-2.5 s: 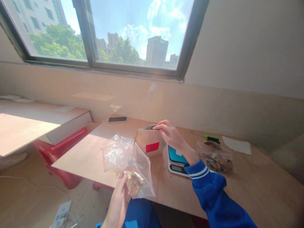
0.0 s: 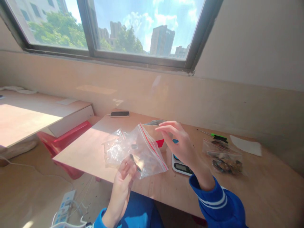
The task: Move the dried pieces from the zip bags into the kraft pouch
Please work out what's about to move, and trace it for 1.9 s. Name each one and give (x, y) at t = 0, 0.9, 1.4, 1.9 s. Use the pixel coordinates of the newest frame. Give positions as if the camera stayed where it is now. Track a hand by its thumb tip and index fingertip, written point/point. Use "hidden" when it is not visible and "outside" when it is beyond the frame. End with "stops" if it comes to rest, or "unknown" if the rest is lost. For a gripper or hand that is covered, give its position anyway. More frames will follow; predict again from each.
clear zip bag with red seal: (146, 154) (144, 163) (119, 144) (117, 147)
pale dried slice with dark edge: (136, 163) (139, 163) (165, 116) (159, 122)
left hand: (135, 165)/(130, 157) (136, 167)/(134, 159) (112, 150)/(111, 141) (116, 147)/(107, 142)
right hand: (163, 132)/(157, 131) (148, 162)/(144, 160) (165, 117)/(164, 114) (165, 125)/(162, 122)

